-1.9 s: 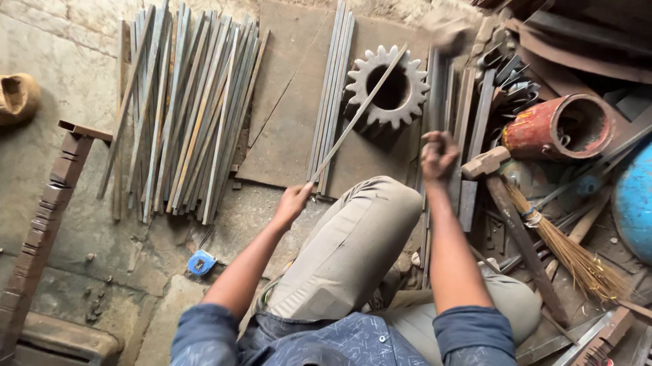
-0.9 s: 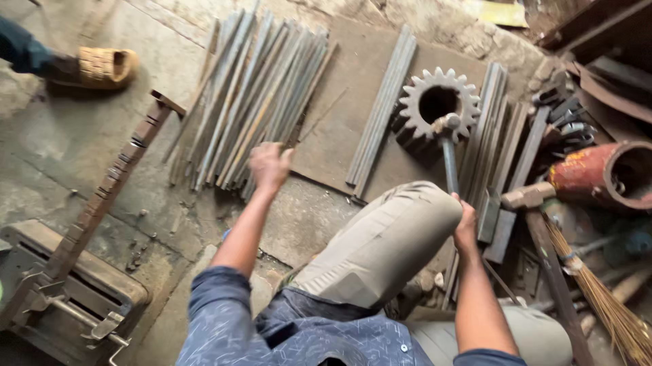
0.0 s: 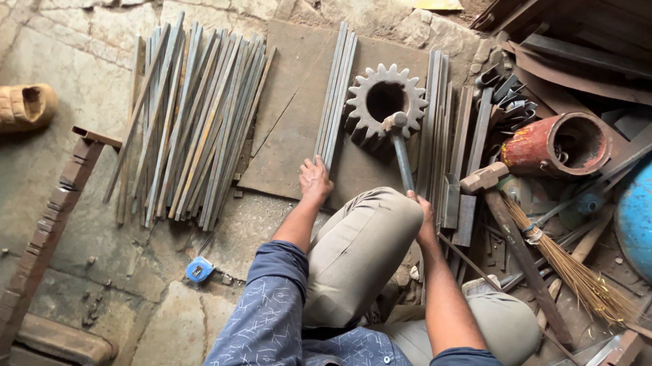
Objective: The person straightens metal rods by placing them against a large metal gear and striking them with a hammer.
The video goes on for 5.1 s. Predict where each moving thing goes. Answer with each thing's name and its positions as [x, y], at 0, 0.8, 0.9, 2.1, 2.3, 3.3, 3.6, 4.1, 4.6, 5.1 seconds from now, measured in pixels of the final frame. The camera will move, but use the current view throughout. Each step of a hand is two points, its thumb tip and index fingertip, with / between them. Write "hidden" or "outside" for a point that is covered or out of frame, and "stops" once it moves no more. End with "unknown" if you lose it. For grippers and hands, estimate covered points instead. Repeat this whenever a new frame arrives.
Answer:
square steel rod: hidden [367, 75] [379, 78] [396, 74] [375, 80] hidden hidden hidden hidden hidden
square steel rod: hidden hidden hidden hidden hidden hidden [329, 112] [356, 84] [411, 69] [415, 62]
left hand: [328, 183]/[315, 156] [353, 122]/[352, 130] [375, 112]/[376, 117] [388, 90]/[400, 106] [359, 133]/[354, 148] [337, 178]/[317, 173] [323, 177]/[320, 178] [339, 138]/[337, 137] [406, 96]/[423, 99] [416, 81]/[431, 97]

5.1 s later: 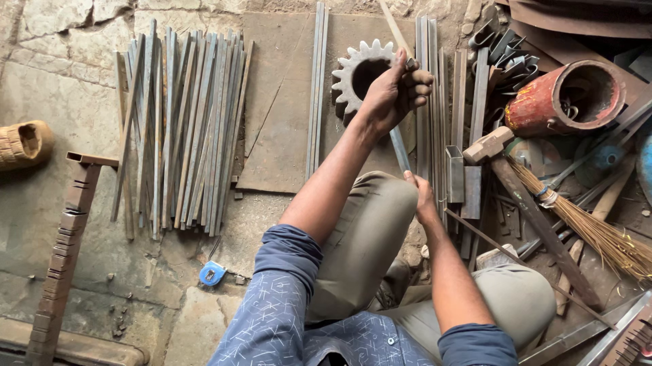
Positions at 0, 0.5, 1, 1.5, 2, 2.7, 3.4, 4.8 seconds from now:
hammer with metal pipe handle: [399, 146] [410, 124] [388, 98] [395, 94] [402, 130] [397, 131] [396, 128] [399, 142]
square steel rod: [394, 30] [359, 69] [339, 120] [334, 130] [255, 108] [249, 146] stops
square steel rod: hidden hidden hidden hidden hidden [319, 89] [331, 66] [376, 65]
left hand: [398, 51]/[417, 66] [334, 128]/[335, 143] [303, 188]/[303, 202] [297, 204]/[295, 218] [233, 199]/[230, 201] [327, 168]/[307, 154] [331, 118]/[333, 123] [386, 83]/[394, 95]
right hand: [409, 171]/[404, 189] [419, 162]/[409, 182] [397, 131]/[399, 140] [405, 131]/[403, 141] [413, 163]/[409, 180] [408, 164]/[402, 179] [406, 162]/[398, 176] [392, 167]/[393, 162]

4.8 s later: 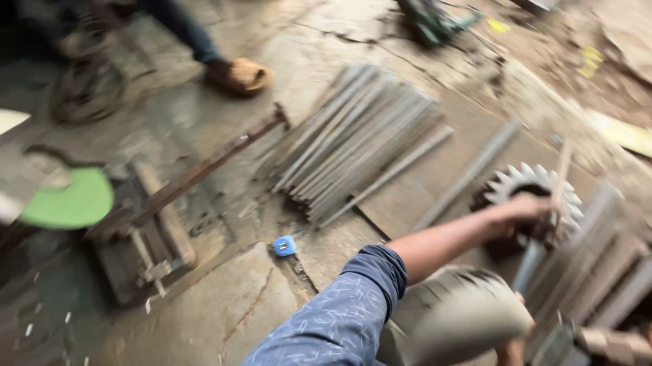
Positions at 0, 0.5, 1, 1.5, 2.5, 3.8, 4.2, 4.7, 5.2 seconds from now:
hammer with metal pipe handle: [528, 266] [533, 243] [540, 243] [537, 260] [592, 239] [541, 289] [539, 284] [546, 283] outside
square steel rod: [560, 188] [539, 165] [554, 172] [542, 197] [550, 197] [623, 200] [632, 199] [580, 206] [555, 198]
left hand: [559, 208]/[558, 223] [479, 221]/[477, 232] [475, 211]/[466, 222] [484, 223]/[471, 230] [492, 228]/[481, 228] [608, 219]/[621, 242] [622, 210]/[622, 238] [571, 221]/[570, 241] [474, 227]/[466, 225]
right hand: [505, 282]/[507, 278] [508, 278]/[504, 283] [515, 278]/[507, 286] [522, 290]/[509, 296] [565, 285]/[549, 291] [526, 308]/[513, 324] [524, 305]/[511, 320] [535, 317]/[512, 330] [596, 285]/[573, 281]

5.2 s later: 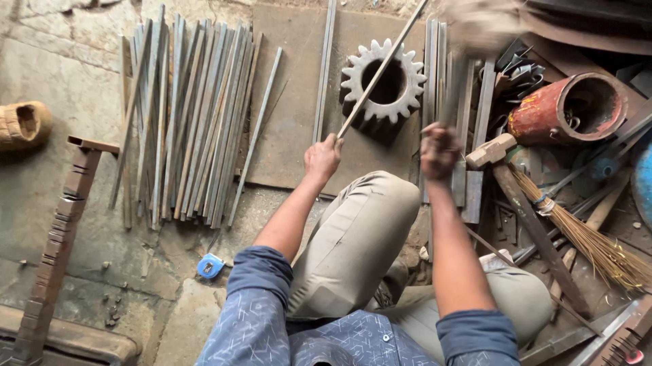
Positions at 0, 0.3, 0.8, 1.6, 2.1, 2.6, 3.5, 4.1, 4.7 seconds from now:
hammer with metal pipe handle: [456, 81] [411, 111] [401, 145] [399, 147] [397, 137] [471, 83] [427, 108] [401, 124] [401, 117]
square steel rod: [379, 73] [369, 69] [382, 40] [395, 35] [373, 70] [356, 96] [328, 137] [337, 93] [329, 120]
left hand: [341, 141]/[335, 143] [340, 147]/[335, 152] [383, 68]/[395, 88] [389, 56]/[404, 75] [380, 89]/[382, 99] [323, 161]/[325, 179] [308, 193]/[309, 209] [326, 149]/[324, 140] [344, 166]/[351, 138]
right hand: [438, 132]/[425, 137] [405, 149]/[410, 157] [405, 182]/[408, 183] [399, 184]/[400, 186] [400, 178]/[397, 189] [447, 133]/[427, 135] [421, 124]/[419, 140] [409, 145]/[407, 162] [407, 145]/[404, 162]

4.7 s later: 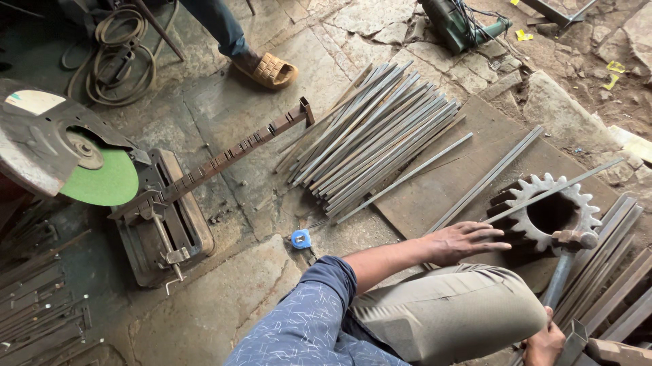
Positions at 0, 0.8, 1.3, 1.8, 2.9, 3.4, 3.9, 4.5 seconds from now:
hammer with metal pipe handle: [560, 274] [561, 273] [560, 268] [560, 264] [556, 261] [553, 266] [557, 274] [559, 285]
left hand: [478, 261]/[509, 245] [443, 172]/[406, 122] [369, 130]/[340, 53] [479, 223]/[510, 202] [483, 304]/[519, 297] [481, 307]/[517, 300] [481, 316]/[524, 296] [490, 299]/[513, 260]
right hand: [547, 300]/[529, 314] [549, 304]/[528, 320] [550, 294]/[528, 312] [550, 290]/[524, 308] [546, 284]/[522, 298] [544, 291]/[519, 309] [547, 299]/[522, 312] [549, 310]/[527, 321]

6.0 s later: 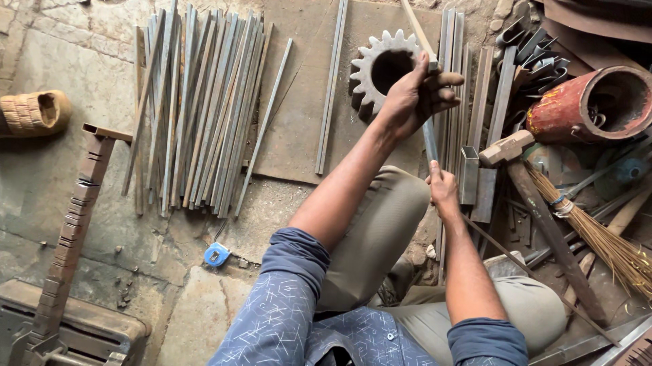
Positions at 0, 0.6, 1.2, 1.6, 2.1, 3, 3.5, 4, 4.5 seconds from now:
hammer with metal pipe handle: [430, 137] [431, 134] [442, 84] [423, 67] [456, 31] [433, 126] [432, 109] [454, 99] [460, 48]
square steel rod: [418, 30] [402, 42] [357, 102] [346, 121] [339, 133] [428, 8] [403, 83] [380, 105] [360, 135]
left hand: [419, 55]/[437, 72] [411, 59]/[432, 77] [322, 174]/[322, 187] [311, 189]/[310, 203] [303, 200]/[304, 212] [378, 90]/[373, 89] [349, 119]/[344, 127] [332, 140]/[332, 159] [326, 163]/[323, 181]
right hand: [435, 162]/[427, 184] [438, 164]/[430, 184] [443, 135]/[425, 144] [429, 115]/[420, 130] [444, 89]/[428, 106] [444, 158]/[438, 176] [442, 138]/[432, 156] [460, 138]/[443, 159] [452, 85]/[448, 102]

